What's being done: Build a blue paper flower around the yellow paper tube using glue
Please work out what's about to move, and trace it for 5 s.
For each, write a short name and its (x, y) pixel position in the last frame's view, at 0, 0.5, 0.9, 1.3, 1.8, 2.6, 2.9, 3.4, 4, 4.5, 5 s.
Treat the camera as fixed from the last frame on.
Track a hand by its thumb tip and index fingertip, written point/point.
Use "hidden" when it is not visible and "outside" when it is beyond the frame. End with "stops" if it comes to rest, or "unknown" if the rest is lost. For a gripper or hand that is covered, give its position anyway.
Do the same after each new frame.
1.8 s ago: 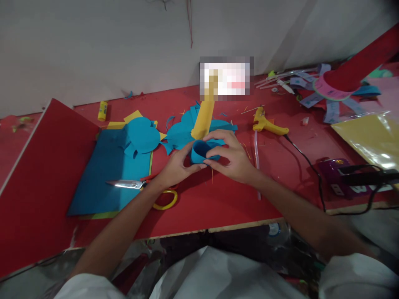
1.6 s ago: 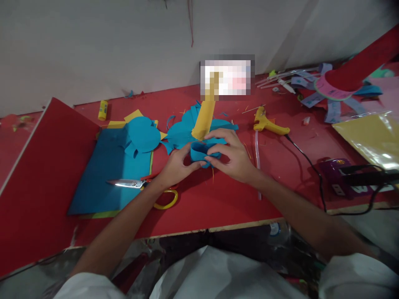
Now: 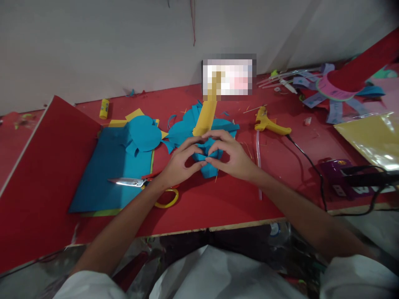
large blue paper offcut: (208, 160) (209, 163) (209, 166) (204, 156) (197, 144) (199, 145) (198, 144) (139, 122) (135, 127) (126, 136) (126, 142)
bunch of blue paper petals: (145, 133) (145, 133) (145, 133) (145, 133) (145, 133) (145, 133) (145, 133) (145, 133) (134, 121) (128, 115) (131, 121)
left hand: (209, 162)/(204, 158) (209, 162)/(205, 161) (210, 165)/(203, 165) (201, 151)/(194, 155) (187, 139)/(184, 146) (197, 147)/(195, 151) (190, 143)/(186, 151) (132, 115)/(130, 131) (151, 146)/(154, 129) (117, 132)/(117, 117) (130, 146)/(119, 128)
right hand: (206, 158)/(211, 159) (207, 153)/(211, 156) (205, 156)/(208, 160) (210, 148)/(207, 137) (207, 147)/(208, 148) (205, 148)/(212, 151) (208, 145)/(213, 154) (252, 112)/(246, 122) (254, 115)/(250, 124) (248, 120)/(244, 130) (242, 125)/(240, 134)

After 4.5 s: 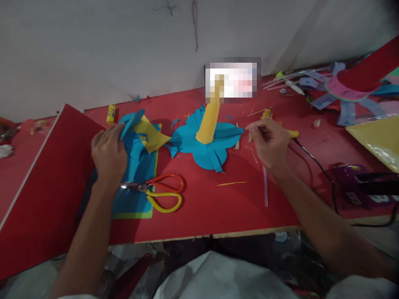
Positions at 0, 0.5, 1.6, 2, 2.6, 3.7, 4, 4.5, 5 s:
yellow paper tube with blue flower base: (209, 122) (209, 122) (210, 121) (196, 108) (138, 85) (191, 118) (189, 115) stops
large blue paper offcut: (131, 141) (131, 147) (139, 152) stops
small blue paper piece: hidden hidden hidden hidden (203, 107) (206, 101) (219, 116) (216, 149) (213, 148)
left hand: (123, 137)/(123, 123) (135, 150)/(124, 133) (210, 130)/(202, 107) (203, 104)/(193, 98) (139, 72)/(131, 74) (195, 120)/(191, 107) (196, 117)/(189, 103) (217, 147)/(213, 151) (212, 145)/(208, 151)
right hand: (252, 125)/(248, 134) (246, 130)/(244, 138) (243, 129)/(242, 128) (250, 124)/(247, 126) (241, 132)/(239, 136) (209, 104)/(204, 104) (223, 118)/(220, 117) (217, 146)/(218, 144) (214, 151)/(217, 156)

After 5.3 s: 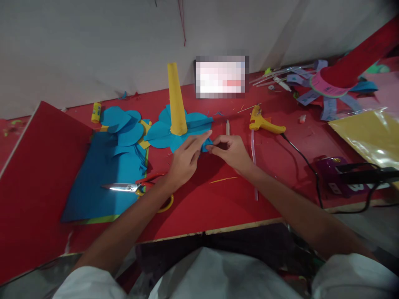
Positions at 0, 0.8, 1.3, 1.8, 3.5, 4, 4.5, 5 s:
small blue paper piece: (206, 145) (205, 142) (203, 146) (205, 149) (205, 146) (212, 72) (202, 94) (190, 89)
scissors with red and yellow handles: (140, 189) (140, 189) (140, 189) (140, 189) (171, 174) (208, 143) (227, 140) (218, 143)
left hand: (201, 147)/(212, 134) (201, 144)/(200, 138) (206, 148)/(201, 134) (206, 147)/(201, 145) (199, 150)/(197, 149) (200, 72)/(200, 120) (212, 98)/(198, 106) (201, 92)/(190, 108)
right hand: (203, 148)/(213, 152) (212, 139)/(214, 146) (207, 145)/(208, 151) (206, 145)/(210, 153) (188, 183)/(186, 172) (207, 171)/(207, 153) (222, 150)/(214, 153) (216, 155)/(213, 161)

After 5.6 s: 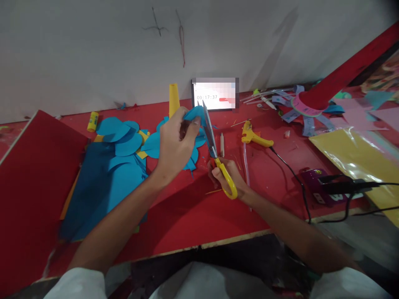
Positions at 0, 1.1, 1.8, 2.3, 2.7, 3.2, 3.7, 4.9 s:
left hand: (204, 117)/(193, 130) (202, 116)/(190, 132) (198, 118)/(189, 133) (192, 109)/(185, 123) (187, 111)/(186, 120) (198, 123)/(195, 130) (195, 115)/(189, 127) (195, 117)/(189, 124)

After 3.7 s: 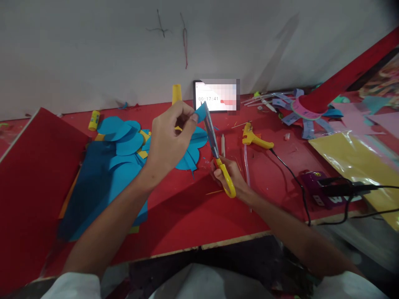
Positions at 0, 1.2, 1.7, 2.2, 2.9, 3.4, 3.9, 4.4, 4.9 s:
small blue paper piece: (201, 112) (200, 119) (198, 117) (194, 115) (205, 118) (201, 117) (202, 118) stops
left hand: (199, 116)/(193, 127) (198, 118)/(192, 125) (192, 114)/(193, 120) (194, 116)/(189, 119) (203, 127)/(198, 135) (203, 119)/(199, 136) (207, 119)/(198, 133) (205, 125)/(199, 136) (205, 122)/(196, 135)

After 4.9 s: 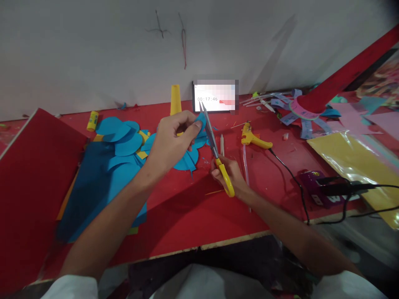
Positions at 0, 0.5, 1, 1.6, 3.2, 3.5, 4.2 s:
small blue paper piece: (201, 120) (199, 118) (196, 118) (193, 118) (191, 115) stops
left hand: (204, 123)/(195, 136) (199, 118)/(193, 129) (198, 114)/(190, 127) (197, 113)/(190, 124) (196, 114)/(190, 119) (199, 112)/(188, 121) (203, 111)/(190, 130)

